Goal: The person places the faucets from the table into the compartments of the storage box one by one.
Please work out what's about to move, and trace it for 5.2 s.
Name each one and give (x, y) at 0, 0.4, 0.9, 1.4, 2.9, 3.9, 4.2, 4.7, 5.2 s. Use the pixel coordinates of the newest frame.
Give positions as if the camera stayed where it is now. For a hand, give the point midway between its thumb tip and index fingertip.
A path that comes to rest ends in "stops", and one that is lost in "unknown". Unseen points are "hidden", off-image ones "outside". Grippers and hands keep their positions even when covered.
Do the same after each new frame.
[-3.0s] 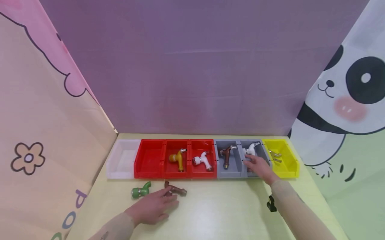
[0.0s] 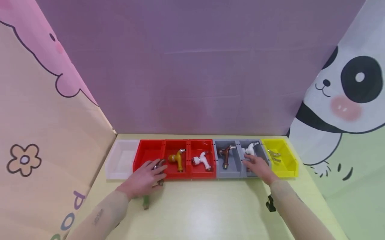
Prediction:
dark brown metal faucet: (159, 170) (151, 161) (148, 156) (149, 155) (153, 156) stops
green plastic faucet: (145, 199) (145, 199) (145, 199) (145, 199) (145, 194) (140, 187) (134, 174) (124, 162) (123, 155)
left hand: (166, 183) (159, 171) (155, 165) (156, 164) (152, 201) (145, 193) (138, 182) (129, 169) (128, 162)

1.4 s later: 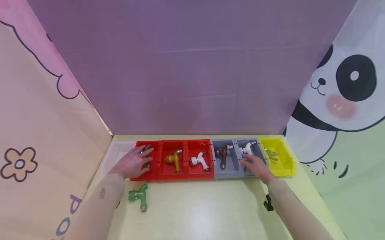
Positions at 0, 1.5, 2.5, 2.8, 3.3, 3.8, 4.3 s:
green plastic faucet: (140, 196) (142, 196) (137, 189) (131, 176) (120, 164) (119, 157) (119, 156)
left hand: (153, 165) (149, 203) (143, 195) (135, 184) (126, 171) (125, 164) (126, 162)

